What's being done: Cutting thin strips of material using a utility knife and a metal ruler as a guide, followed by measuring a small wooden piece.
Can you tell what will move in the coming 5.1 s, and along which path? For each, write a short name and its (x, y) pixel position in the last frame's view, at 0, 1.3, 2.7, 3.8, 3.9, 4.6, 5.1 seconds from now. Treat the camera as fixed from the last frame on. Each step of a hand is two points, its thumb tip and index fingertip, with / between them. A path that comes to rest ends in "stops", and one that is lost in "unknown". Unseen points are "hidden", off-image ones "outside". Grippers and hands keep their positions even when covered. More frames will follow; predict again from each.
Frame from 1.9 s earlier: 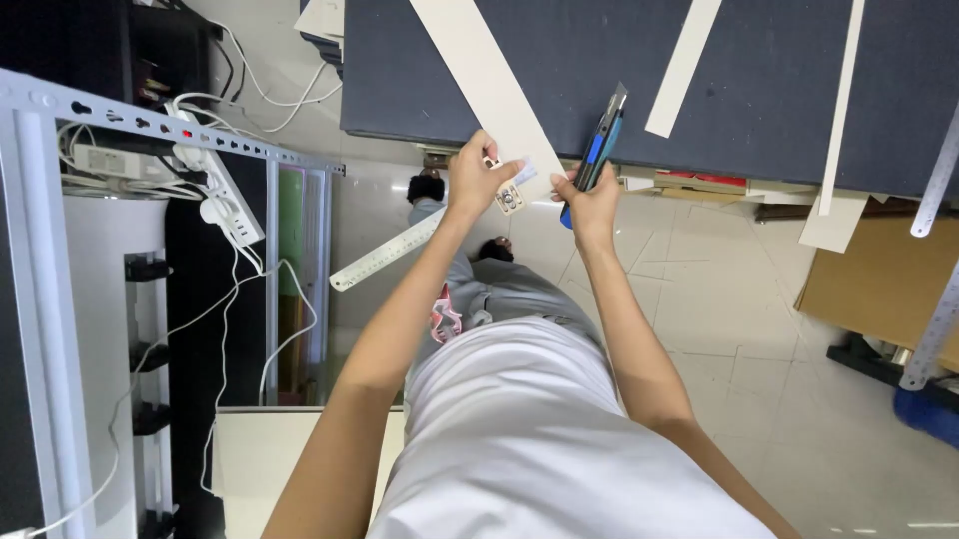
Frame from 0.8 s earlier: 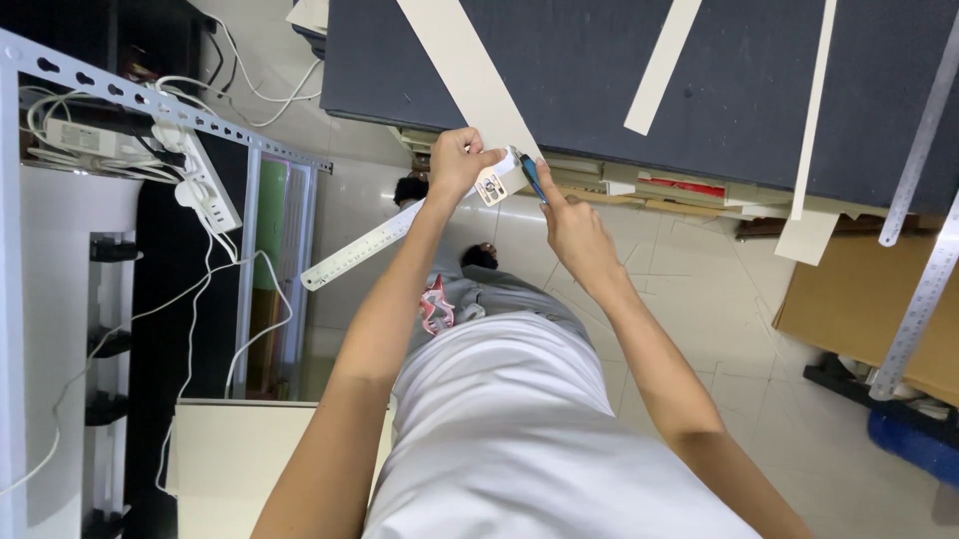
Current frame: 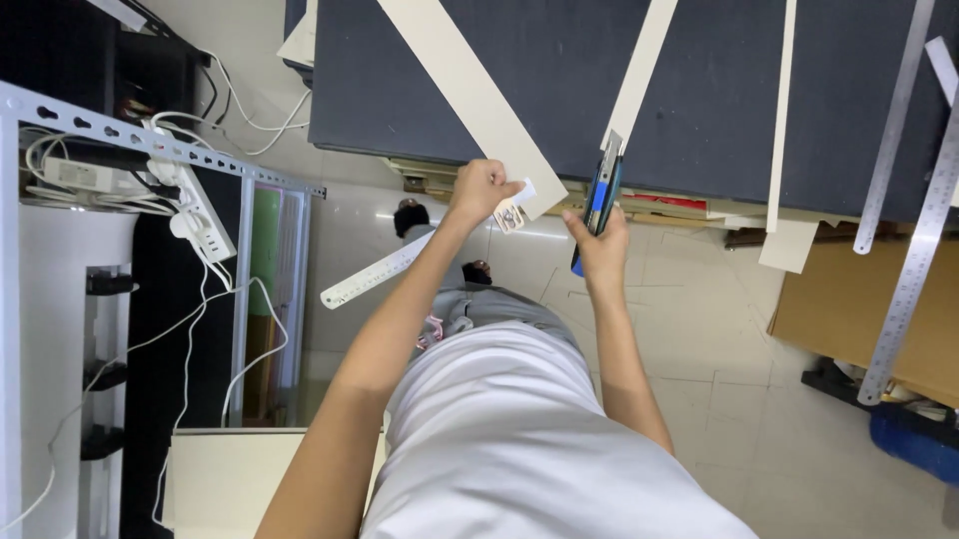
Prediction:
blue and black utility knife: (601, 201) (804, 203) (640, 14) outside outside outside outside
wide cream cardboard strip: (450, 67) outside outside outside stops
short steel ruler with brass stop: (420, 250) (794, 99) stops
medium-length steel ruler: (901, 97) (901, 97) outside outside outside outside outside
left hand: (521, 188)/(502, 189) outside (556, 13)/outside outside outside outside outside
right hand: (564, 212)/(583, 214) (771, 195)/(793, 200) (595, 19)/(621, 11) (577, 6)/outside (576, 5)/outside outside outside

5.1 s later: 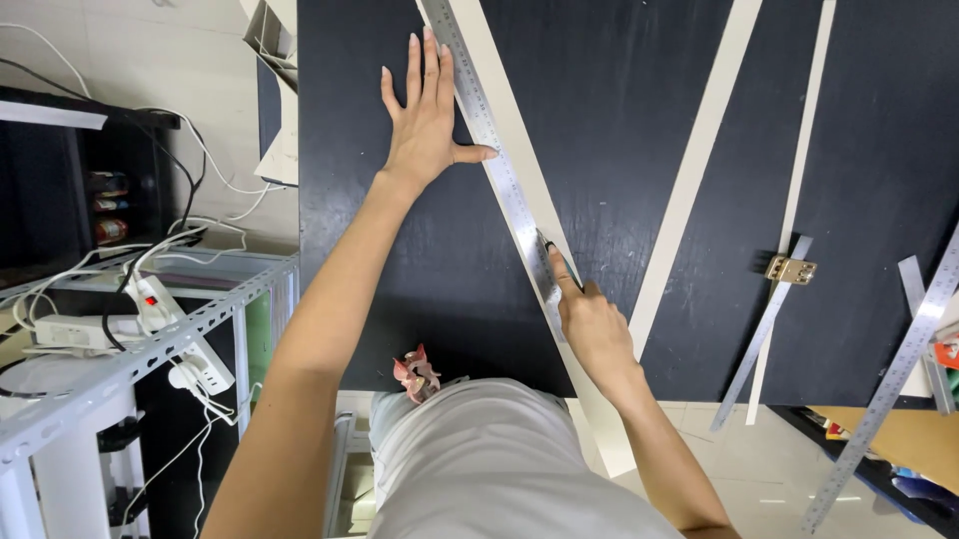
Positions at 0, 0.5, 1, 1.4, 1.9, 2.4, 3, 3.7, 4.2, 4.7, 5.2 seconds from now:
blue and black utility knife: (562, 264) (560, 263) (558, 264) (558, 265) (558, 264) (559, 142) outside (551, 280) outside outside (530, 136)
medium-length steel ruler: (496, 162) (494, 162) (494, 160) (488, 131) stops
right hand: (569, 297)/(555, 251) (570, 297)/(553, 252) (569, 300)/(551, 252) (569, 301)/(549, 252) (568, 300)/(550, 252) (559, 166)/(558, 113) outside (594, 334)/(556, 276) outside (478, 26)/outside (541, 156)/(521, 104)

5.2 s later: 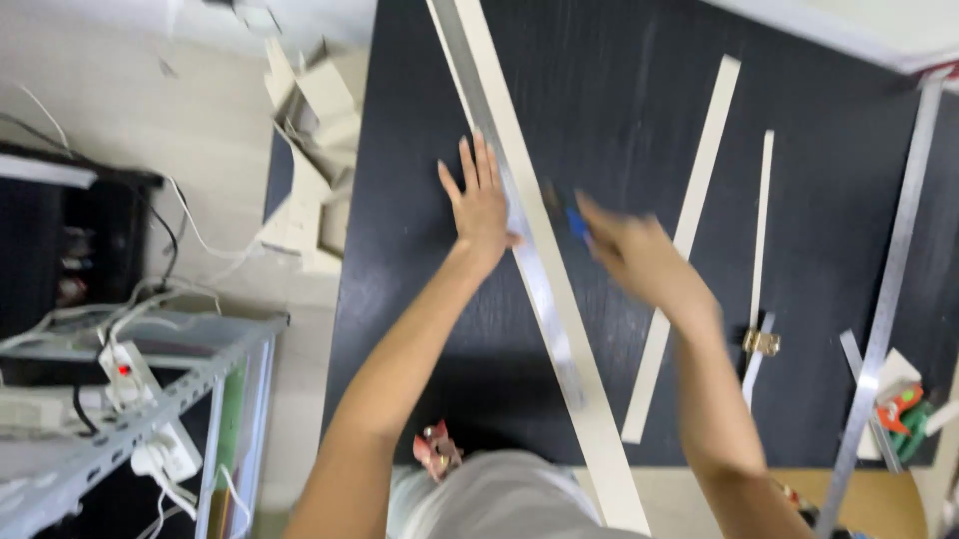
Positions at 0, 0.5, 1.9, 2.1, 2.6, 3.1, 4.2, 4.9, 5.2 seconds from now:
blue and black utility knife: (578, 225) (470, 19) (487, 19) (467, 22) (511, 133) (627, 340) (660, 411) (752, 419) (740, 429)
wide cream cardboard strip: (547, 247) (547, 247) (547, 247) (547, 247) (547, 247) (547, 247) (582, 314) (660, 347) (660, 347)
medium-length steel ruler: (515, 210) (515, 210) (515, 210) (515, 210) (515, 210) (519, 223) (542, 330) (307, 380) (463, 374)
left hand: (511, 243)/(491, 150) (518, 243)/(491, 145) (516, 251)/(492, 154) (520, 250)/(491, 153) (515, 245)/(495, 146) (522, 247)/(493, 152) (566, 348)/(526, 289) (341, 381)/(323, 398) (476, 365)/(461, 365)
right hand: (589, 242)/(570, 199) (477, 45)/outside (498, 52)/outside (478, 45)/outside (540, 160)/(512, 120) (625, 366)/(633, 337) (650, 422)/(663, 427) (732, 427)/(754, 437) (715, 442)/(729, 443)

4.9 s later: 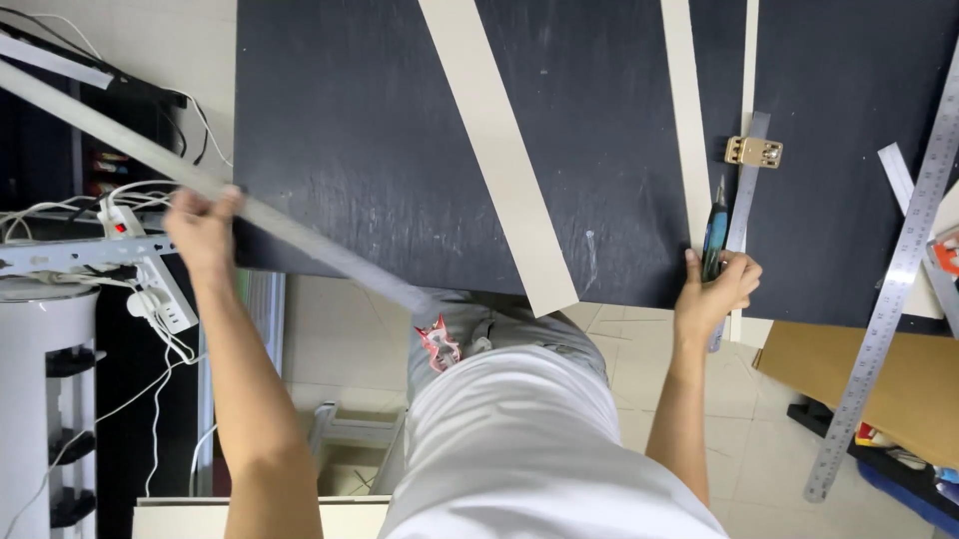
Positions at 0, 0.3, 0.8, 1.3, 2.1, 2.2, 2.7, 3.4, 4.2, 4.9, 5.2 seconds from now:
blue and black utility knife: (715, 240) (683, 235) (619, 268) (625, 260) (616, 293) (616, 292) (619, 300) (618, 283) (489, 40) (629, 317) (495, 22)
medium-length steel ruler: (202, 183) (321, 143) (497, 174) (528, 166) (534, 170) (532, 169) (522, 152) stops
left hand: (238, 187)/(217, 199) (327, 126)/(295, 111) (505, 170)/(465, 119) (525, 172)/(495, 92) (537, 186)/(495, 93) (537, 186)/(494, 92) (538, 188)/(493, 93) (534, 188)/(491, 89) (529, 189)/(488, 92) (532, 184)/(490, 87) (525, 192)/(488, 95)
right hand: (691, 253)/(716, 261) (650, 253)/(672, 257) (577, 299)/(599, 294) (623, 289)/(639, 255) (635, 334)/(620, 292) (642, 337)/(621, 291) (654, 349)/(618, 297) (669, 335)/(623, 281) (507, 63)/(480, 24) (668, 360)/(631, 307) (511, 63)/(498, 7)

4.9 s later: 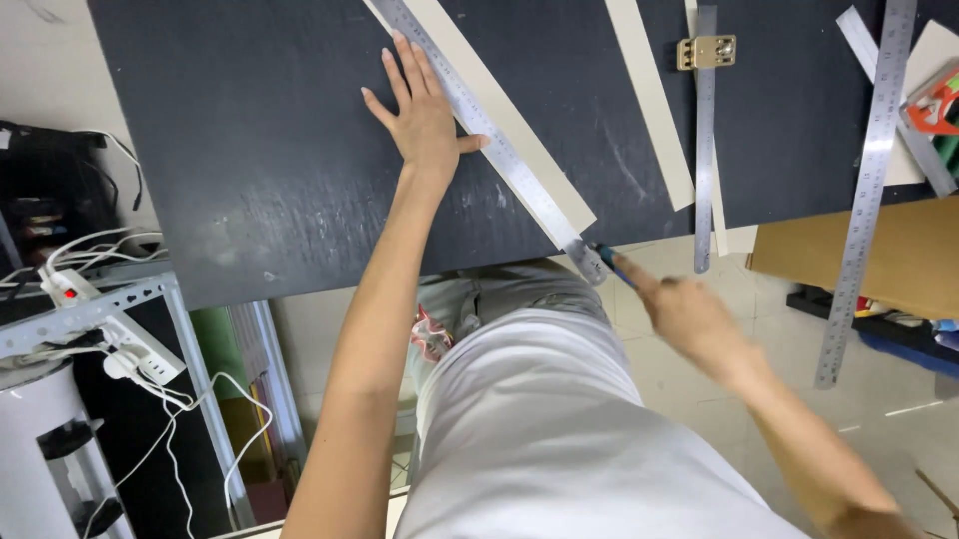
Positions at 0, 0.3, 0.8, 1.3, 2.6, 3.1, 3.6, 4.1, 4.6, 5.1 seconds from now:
blue and black utility knife: (614, 264) outside outside (610, 270) (613, 267) outside outside (601, 263) (534, 82) (519, 81)
wide cream cardboard strip: (457, 52) (457, 52) (457, 52) (457, 52) (457, 52) (457, 52) (457, 52) (457, 52) (457, 52) (364, 0)
medium-length steel ruler: (474, 120) (474, 120) (474, 120) (474, 120) (474, 120) (474, 120) (474, 120) (474, 120) (474, 120) (436, 105)
left hand: (485, 145)/(412, 46) (479, 155)/(412, 56) (485, 153)/(417, 59) (482, 148)/(410, 50) (479, 150)/(408, 51) (484, 159)/(411, 62) (484, 156)/(416, 60) (483, 151)/(413, 52) (477, 158)/(413, 61) (471, 129)/(406, 73)
right hand: (663, 298)/(615, 252) (424, 14)/outside (435, 25)/outside (673, 321)/(610, 264) (687, 305)/(617, 259) outside (439, 30)/outside (663, 303)/(602, 258) (524, 136)/(550, 118) (523, 140)/(542, 114)

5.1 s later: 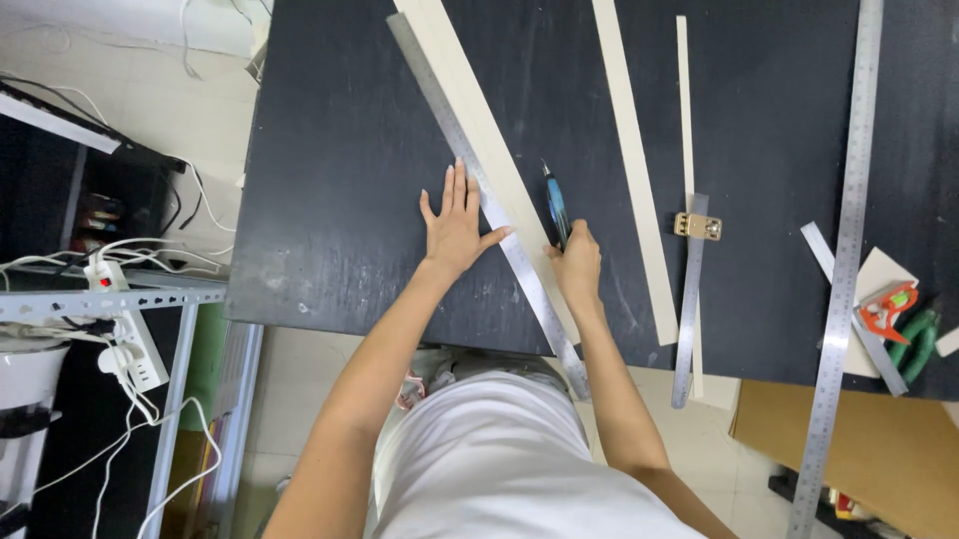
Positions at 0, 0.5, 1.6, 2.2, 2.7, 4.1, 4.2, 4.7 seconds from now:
blue and black utility knife: (557, 207) (493, 101) (595, 360) (598, 354) (598, 352) (600, 327) (585, 307) (527, 92)
wide cream cardboard strip: (482, 127) (485, 145) (495, 160) stops
medium-length steel ruler: (490, 207) (485, 212) (506, 219) (502, 219) (501, 207) stops
left hand: (513, 231)/(474, 179) (496, 224)/(464, 162) (507, 225)/(477, 145) stops
right hand: (550, 250)/(569, 235) (493, 124)/(508, 103) (610, 400)/(598, 356) (619, 394)/(596, 349) (623, 393)/(598, 349) (622, 334)/(591, 313) (609, 308)/(591, 303) (546, 109)/(524, 76)

